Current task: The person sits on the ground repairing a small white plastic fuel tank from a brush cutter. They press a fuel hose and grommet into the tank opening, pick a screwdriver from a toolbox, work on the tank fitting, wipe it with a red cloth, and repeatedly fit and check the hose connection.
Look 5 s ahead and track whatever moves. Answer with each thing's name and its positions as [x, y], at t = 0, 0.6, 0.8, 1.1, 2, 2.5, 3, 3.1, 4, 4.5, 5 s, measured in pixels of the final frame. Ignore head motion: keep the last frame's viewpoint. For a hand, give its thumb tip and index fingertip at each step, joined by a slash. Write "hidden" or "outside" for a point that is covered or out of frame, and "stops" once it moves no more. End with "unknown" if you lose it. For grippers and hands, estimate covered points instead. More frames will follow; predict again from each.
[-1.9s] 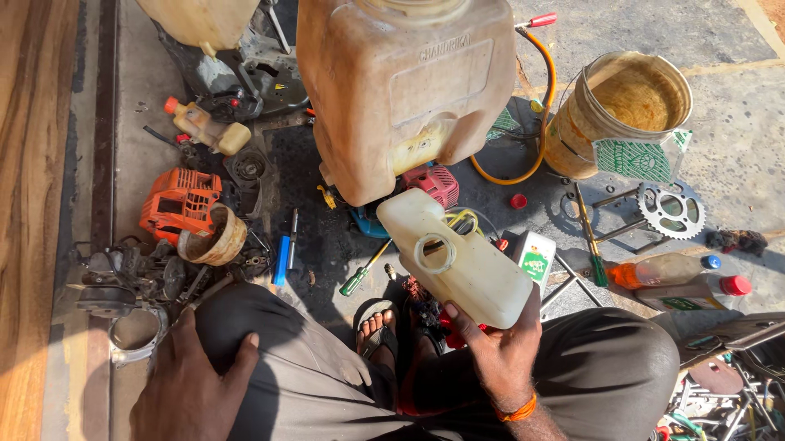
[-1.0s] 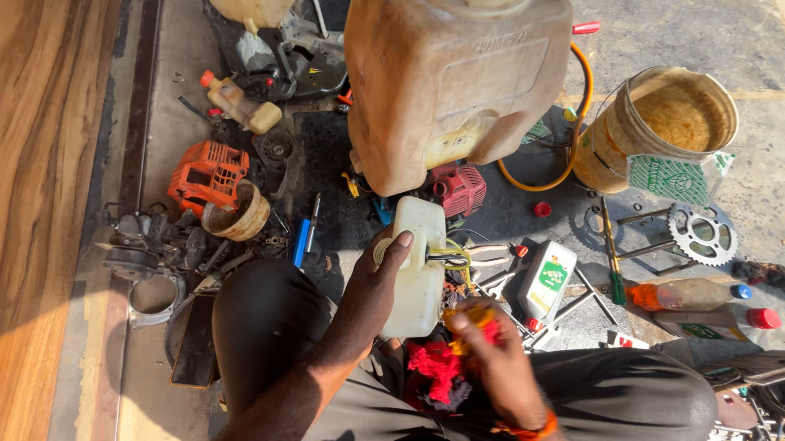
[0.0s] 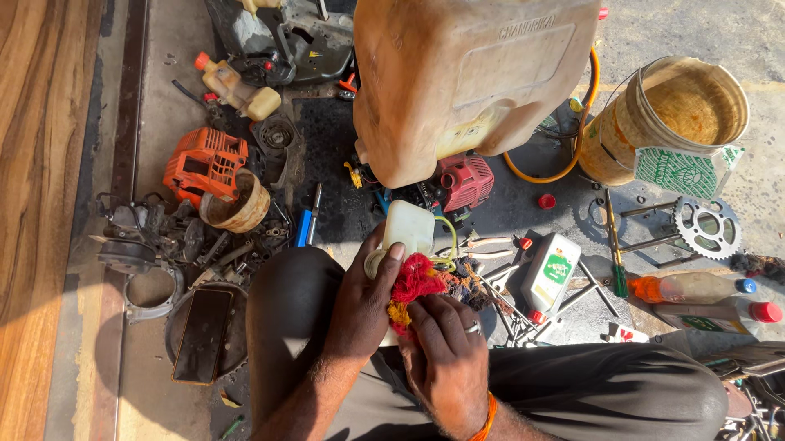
white plastic fuel tank with hoses: [404, 260] [399, 272] [399, 265] [400, 275] [402, 283] [399, 285] [398, 283] [396, 278] [406, 289] [395, 264] [392, 277]
red and yellow cloth: [413, 288] [411, 256] [408, 312] [437, 300] [430, 311] [443, 288] [447, 275] [441, 286] [418, 212] [404, 295] [530, 305]
left hand: [396, 247]/[400, 220] [399, 251]/[408, 225] [389, 248]/[398, 221] [383, 245]/[395, 222] [402, 261]/[408, 232] [389, 257]/[396, 231] [380, 257]/[389, 230] [380, 254]/[385, 227] [407, 262]/[402, 238] [388, 248]/[386, 219] [380, 247]/[391, 232]
right hand: [405, 331]/[414, 298] [405, 305]/[422, 270] [408, 362]/[417, 327] [434, 327]/[440, 295] [436, 323]/[445, 292] [434, 304]/[436, 294] [439, 301]/[442, 292] [434, 311]/[436, 300] [428, 234]/[426, 199] [396, 355]/[390, 325] [537, 301]/[530, 292]

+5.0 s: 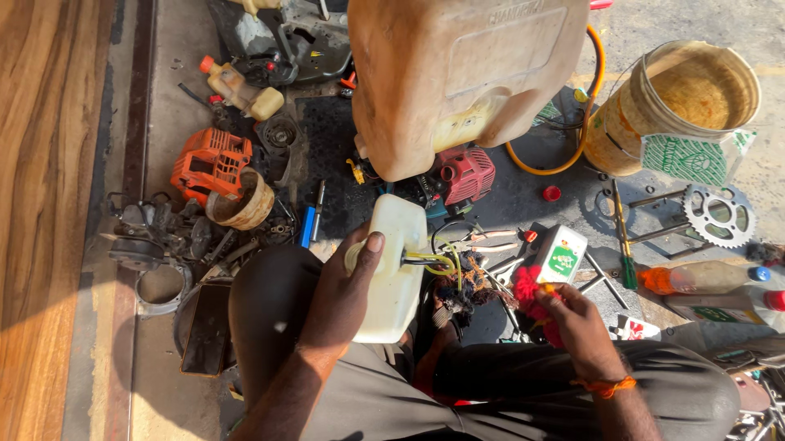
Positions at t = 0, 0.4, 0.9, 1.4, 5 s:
white plastic fuel tank with hoses: [391, 268] [337, 219] [349, 215] [358, 217] [341, 244]
red and yellow cloth: [535, 298] [502, 125] [484, 155] [497, 138] [524, 231]
left hand: [378, 238]/[390, 224] [306, 182]/[320, 187] [324, 184]/[335, 192] [340, 186]/[341, 190] [307, 192]/[318, 211]
right hand: [542, 293]/[535, 284] [515, 126]/[516, 121] [479, 157]/[482, 153] [500, 136]/[512, 135] unknown

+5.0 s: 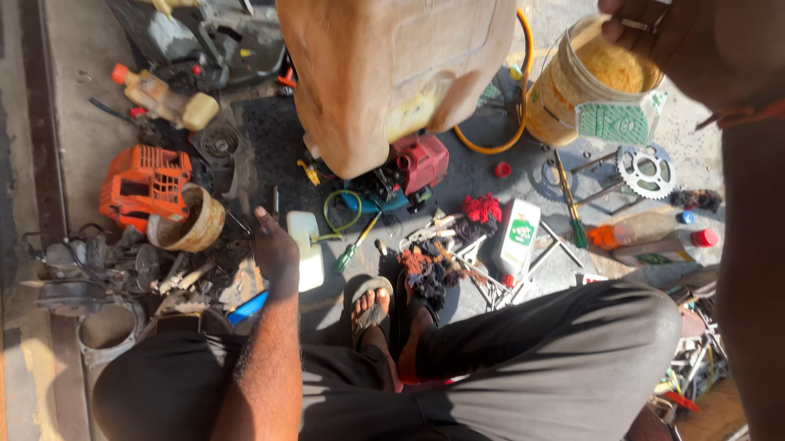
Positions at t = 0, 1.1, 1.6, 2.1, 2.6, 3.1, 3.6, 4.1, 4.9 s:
dark multicoloured rag: [427, 267] [427, 267] [427, 267] [427, 267] [425, 274] [427, 270] [432, 263] [472, 293] [458, 290]
left hand: [258, 201]/[273, 219] [255, 180]/[263, 200] [228, 193]/[230, 197] [233, 198]/[230, 200] [262, 205]/[255, 202] [271, 201]/[263, 204] [289, 214]/[286, 220] [331, 233]/[314, 222] [123, 379]/[80, 392]

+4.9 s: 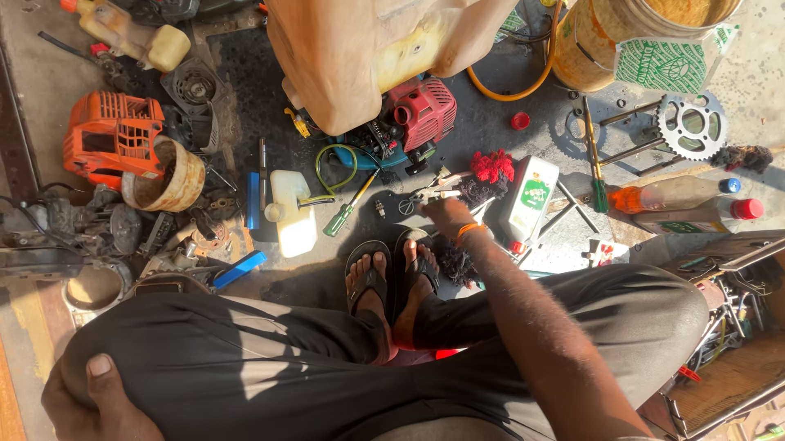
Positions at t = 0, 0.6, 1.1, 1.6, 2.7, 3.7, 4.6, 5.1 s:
small white glue tube: hidden hidden hidden hidden hidden hidden outside [378, 195]
left hand: [99, 351]/[64, 357] [77, 298]/[44, 298] unknown
right hand: [413, 203]/[421, 206] [440, 267]/[446, 235] [417, 289]/[411, 276] [458, 169]/[474, 136] [484, 53]/[470, 41] [506, 53]/[488, 42] outside [403, 202]/[396, 161]

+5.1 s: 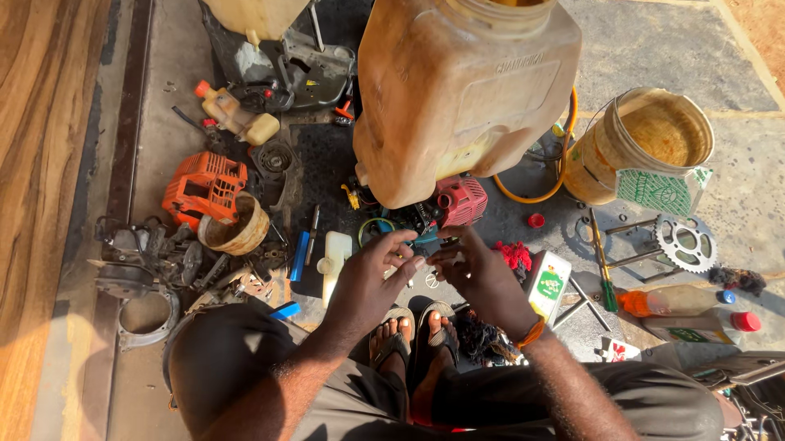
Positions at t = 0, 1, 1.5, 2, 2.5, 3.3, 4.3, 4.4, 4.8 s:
white plastic fuel tank with hoses: [335, 266] [335, 266] [335, 266] [335, 266] [335, 266] [342, 252] [523, 328] [528, 331] [544, 334]
small white glue tube: [424, 261] [433, 288] [468, 274] [501, 259] [508, 256] [492, 262] [613, 248] [602, 250] [610, 260]
left hand: [421, 265]/[412, 237] [430, 294]/[434, 277] [467, 267]/[454, 266] [432, 256]/[434, 258] [373, 235]/[367, 242] [363, 270]/[324, 259] [521, 378]/[488, 292] [524, 383]/[490, 289] [535, 373]/[488, 268]
right hand: [443, 270]/[442, 236] [446, 295]/[429, 295] [474, 281]/[462, 284] [505, 264]/[490, 267] [514, 262]/[499, 266] [498, 267]/[480, 269] [626, 267]/[596, 248] [615, 267]/[585, 248] [617, 277]/[589, 257]

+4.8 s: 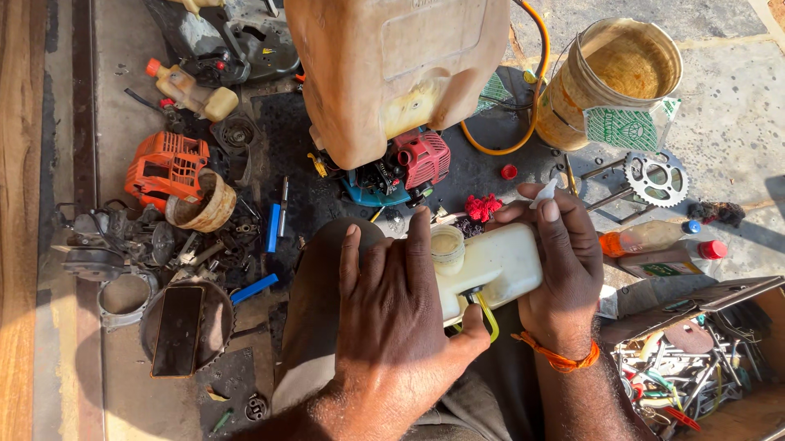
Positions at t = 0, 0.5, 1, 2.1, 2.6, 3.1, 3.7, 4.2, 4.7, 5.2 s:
white plastic fuel tank with hoses: [478, 269] [487, 268] [485, 260] [481, 260] [476, 263] [468, 257] [424, 240] [394, 227] [401, 227] [394, 226]
small white glue tube: [545, 192] [592, 239] [547, 286] [518, 287] [514, 291] [514, 278] [482, 258] [446, 258] [470, 244] [456, 227]
left hand: [470, 307]/[415, 209] [479, 302]/[433, 216] [481, 293]/[429, 215] [484, 298]/[432, 212] [471, 314]/[422, 201] [479, 321]/[427, 192] [458, 299]/[398, 162] [432, 288]/[360, 161] [427, 284]/[357, 163] [428, 279]/[356, 161]
right hand: [551, 209]/[526, 192] [599, 253]/[599, 242] [555, 303]/[562, 274] [523, 304]/[532, 275] [520, 303]/[529, 275] [516, 291]/[532, 269] [481, 268]/[489, 250] [456, 263]/[454, 249] [468, 260]/[475, 238] [459, 238]/[463, 222]

